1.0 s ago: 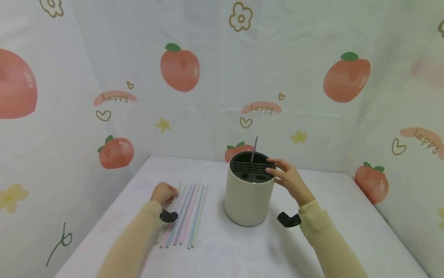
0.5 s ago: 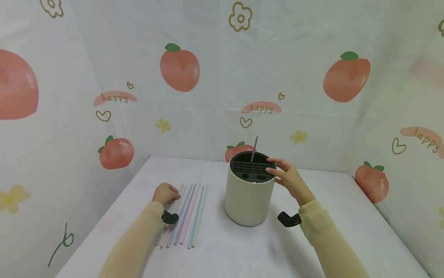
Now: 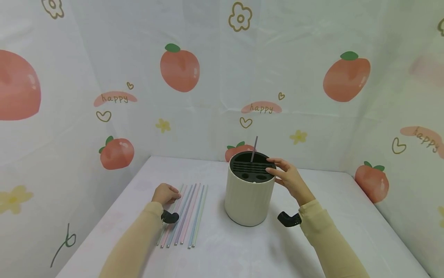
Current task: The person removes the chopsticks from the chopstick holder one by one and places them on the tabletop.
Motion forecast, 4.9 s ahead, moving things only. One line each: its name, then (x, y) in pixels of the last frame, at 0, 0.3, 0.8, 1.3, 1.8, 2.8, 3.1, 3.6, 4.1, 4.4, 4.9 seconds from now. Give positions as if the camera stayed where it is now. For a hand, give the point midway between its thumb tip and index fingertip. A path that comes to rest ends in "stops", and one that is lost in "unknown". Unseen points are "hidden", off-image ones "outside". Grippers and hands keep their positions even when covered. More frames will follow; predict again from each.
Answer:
purple chopstick: (254, 150) (254, 150) (254, 150) (254, 149) (247, 141) (173, 190) (165, 210) stops
left hand: (176, 197) (183, 179) (233, 142) (254, 149) (246, 134) (176, 177) (170, 194) (171, 197) stops

